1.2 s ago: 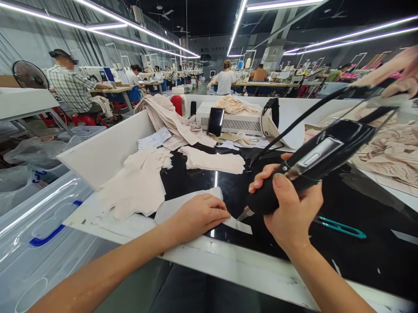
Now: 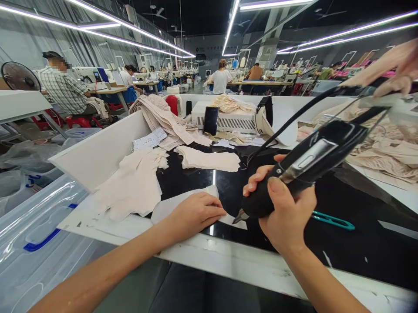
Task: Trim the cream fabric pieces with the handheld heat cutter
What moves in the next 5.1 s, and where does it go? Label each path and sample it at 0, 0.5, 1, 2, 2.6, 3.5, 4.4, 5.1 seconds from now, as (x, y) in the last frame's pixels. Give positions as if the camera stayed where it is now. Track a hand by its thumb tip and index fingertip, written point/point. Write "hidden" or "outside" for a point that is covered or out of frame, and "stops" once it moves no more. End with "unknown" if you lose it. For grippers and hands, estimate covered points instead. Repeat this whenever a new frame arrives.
black handheld heat cutter: (302, 163) (319, 165) (308, 169) (297, 159) (282, 156) (284, 153) (283, 160) (292, 163)
cream fabric piece: (189, 206) (190, 206) (188, 205) (205, 226) (200, 226) stops
left hand: (223, 215)/(226, 217) (223, 216)/(226, 217) (222, 213)/(226, 213) (226, 222)/(237, 204) (222, 226)/(230, 204) (219, 227)/(226, 208) stops
right hand: (264, 174)/(272, 169) (269, 172)/(283, 163) (267, 175)/(280, 166) (265, 159)/(273, 162) (251, 159)/(264, 159) (253, 155)/(263, 158) (250, 166)/(257, 166) (257, 165)/(264, 165)

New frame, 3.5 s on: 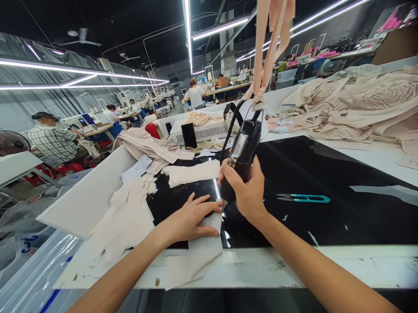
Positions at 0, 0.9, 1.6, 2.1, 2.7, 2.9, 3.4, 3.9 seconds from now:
black handheld heat cutter: (242, 155) (243, 162) (248, 163) (248, 154) (250, 158) (251, 158) (261, 167) (257, 170)
cream fabric piece: (200, 243) (201, 244) (202, 243) (207, 245) (201, 243) (202, 242) (207, 245) (209, 247)
left hand: (220, 239)/(223, 217) (220, 238)/(223, 216) (221, 238)/(224, 216) (214, 231)/(215, 233) (195, 225)/(209, 228) (199, 215)/(209, 215) (210, 217)/(214, 220) (210, 225)/(213, 222)
right hand: (218, 164)/(230, 162) (218, 174)/(227, 171) (221, 172)/(231, 169) (220, 168)/(238, 159) (220, 168)/(237, 162) (220, 171)/(237, 162) (228, 180)/(247, 167) (230, 178)/(246, 162)

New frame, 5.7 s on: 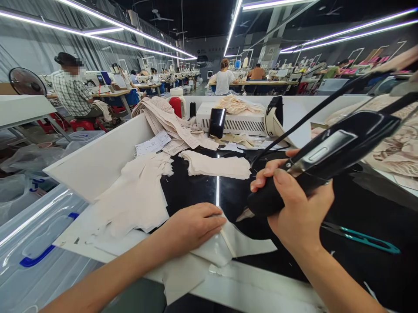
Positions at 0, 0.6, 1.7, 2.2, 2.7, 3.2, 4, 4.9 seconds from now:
black handheld heat cutter: (321, 160) (320, 166) (325, 174) (395, 187) (409, 194) (376, 185) (350, 177) (401, 155)
cream fabric piece: (213, 249) (214, 253) (214, 252) (216, 231) (215, 231) (215, 231) (216, 231) (210, 243)
left hand: (222, 227)/(225, 223) (228, 236)/(229, 236) (220, 234)/(231, 234) (241, 246)/(247, 247) (237, 247)/(249, 246) (240, 247)/(249, 245) (242, 246)/(251, 244) (229, 222)/(227, 227)
right hand: (265, 167)/(286, 158) (263, 172)/(281, 162) (266, 180)/(285, 168) (308, 188)/(334, 177) (320, 196)/(339, 182) (296, 188)/(321, 175) (277, 184)/(304, 172) unknown

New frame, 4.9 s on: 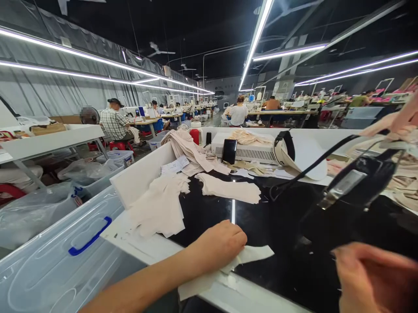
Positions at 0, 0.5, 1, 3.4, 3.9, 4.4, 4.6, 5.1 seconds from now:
cream fabric piece: (221, 264) (232, 216) (230, 191) stops
cream fabric piece: hidden hidden hidden (212, 236) (221, 259) (224, 263) (217, 248) (216, 237)
left hand: (241, 246)/(239, 251) (230, 179)/(234, 174) (218, 176)/(216, 173) (234, 213)/(214, 221) (247, 235)/(229, 241) (223, 252)/(216, 256) (203, 229)/(200, 238) (235, 256)/(236, 254)

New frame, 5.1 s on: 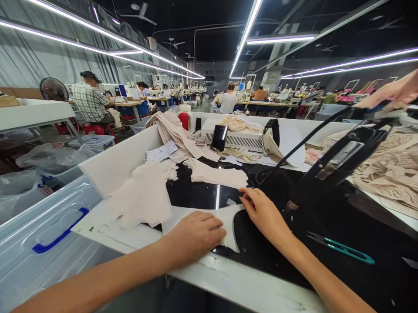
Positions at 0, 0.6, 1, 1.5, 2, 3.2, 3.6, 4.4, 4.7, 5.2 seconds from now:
black handheld heat cutter: (337, 165) (337, 165) (337, 165) (337, 165) (337, 183) (261, 205) (260, 205) (267, 208) (265, 208) (259, 208)
left hand: (221, 239)/(222, 237) (220, 241)/(223, 237) (219, 241)/(225, 237) (220, 258)/(228, 241) (234, 258)/(231, 249) (239, 251)/(239, 256) (240, 250)/(239, 255) (239, 245)/(236, 245) (237, 245)/(237, 250) (234, 251)/(239, 252)
right hand: (241, 197)/(235, 194) (235, 203)/(236, 210) (238, 203)/(234, 201) (261, 243)/(248, 236) (306, 196)/(338, 166) (272, 209)/(289, 188) stops

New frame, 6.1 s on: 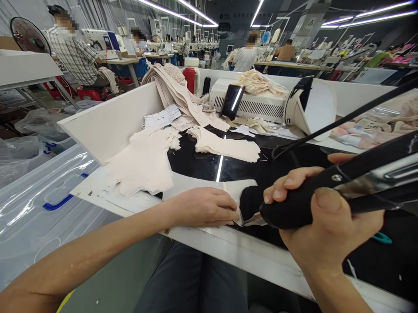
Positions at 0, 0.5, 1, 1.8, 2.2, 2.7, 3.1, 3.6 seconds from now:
black handheld heat cutter: (355, 181) (367, 174) (371, 172) (374, 174) (372, 174) (369, 175) (369, 174) (363, 171)
right hand: (303, 181)/(331, 159) (305, 170)/(326, 168) (307, 172)/(331, 155) (301, 177)/(324, 159) (301, 177)/(319, 172) (301, 176)/(317, 170) (299, 175)/(317, 170) (298, 170)/(316, 168)

